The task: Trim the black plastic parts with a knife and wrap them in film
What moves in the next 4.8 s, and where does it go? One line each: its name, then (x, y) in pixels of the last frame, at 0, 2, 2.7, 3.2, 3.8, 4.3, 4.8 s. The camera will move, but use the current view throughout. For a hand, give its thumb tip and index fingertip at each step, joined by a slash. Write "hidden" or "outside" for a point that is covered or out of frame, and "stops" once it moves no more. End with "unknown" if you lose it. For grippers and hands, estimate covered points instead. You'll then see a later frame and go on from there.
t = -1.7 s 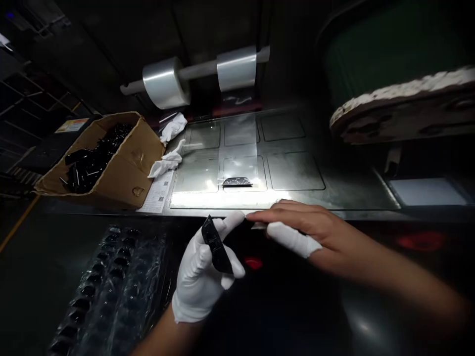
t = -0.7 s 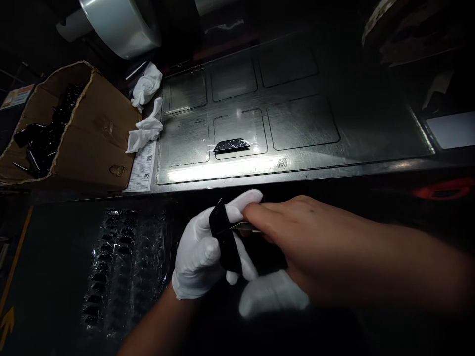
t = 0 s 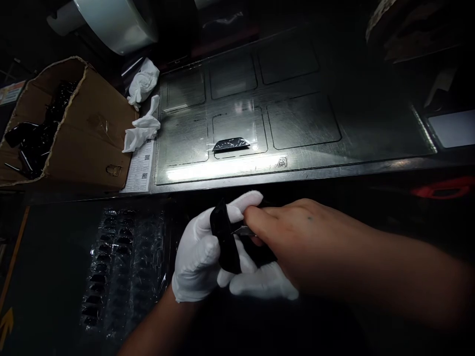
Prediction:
black plastic part: (225, 237) (252, 233) (256, 240) (257, 244) (223, 212) stops
wooden-handled knife: (251, 232) (267, 207) (305, 189) (343, 172) (261, 212) (261, 214) (257, 210)
left hand: (214, 234)/(240, 210) (271, 240)/(270, 223) (266, 239)/(275, 229) (263, 236)/(273, 236) (217, 212)/(221, 195) (220, 214)/(221, 197) (220, 216)/(213, 198)
right hand: (248, 260)/(267, 245) (312, 209)/(270, 205) unknown

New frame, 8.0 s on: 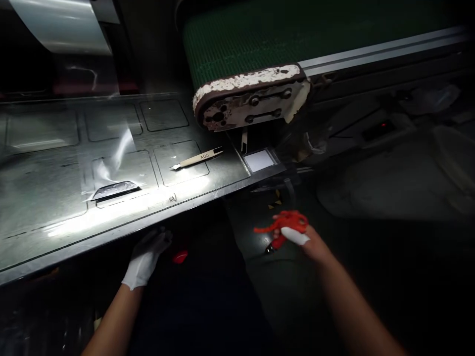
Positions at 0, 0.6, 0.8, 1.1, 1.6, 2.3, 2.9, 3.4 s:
black plastic part: hidden (104, 273) (84, 279) (63, 260) (90, 172) (97, 171) stops
wooden-handled knife: (197, 158) (197, 158) (197, 158) (197, 158) (198, 158) (198, 158) (142, 167) (153, 168)
red air blow gun: (285, 225) (262, 191) stops
left hand: (162, 231)/(162, 228) (98, 282)/(101, 258) (98, 283)/(94, 262) (98, 257)/(99, 234) outside outside (51, 188)/(62, 173) (74, 186)/(79, 191)
right hand: (280, 225)/(272, 221) (212, 228)/(208, 216) (127, 284)/(107, 280) (112, 261)/(104, 265) (143, 163)/(132, 168) (209, 163)/(192, 154) (164, 168)/(138, 165) (178, 159)/(148, 163)

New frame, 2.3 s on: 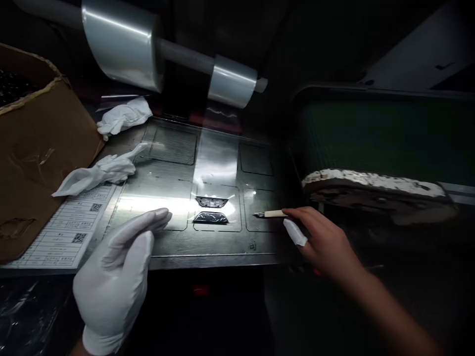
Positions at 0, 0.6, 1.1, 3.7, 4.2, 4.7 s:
black plastic part: (212, 202) (212, 202) (212, 202) (212, 202) (212, 202) (226, 204)
film-covered black plastic part: (211, 218) (211, 218) (211, 218) outside hidden hidden
wooden-handled knife: (281, 214) (234, 205) (240, 207) hidden (262, 208) (262, 208)
left hand: (156, 224)/(157, 215) (189, 210)/(197, 199) (191, 208)/(192, 213) outside (22, 354)/(15, 347) (223, 205)/(220, 212)
right hand: (294, 226)/(281, 211) (260, 219)/(242, 208) (273, 214)/(245, 206) unknown

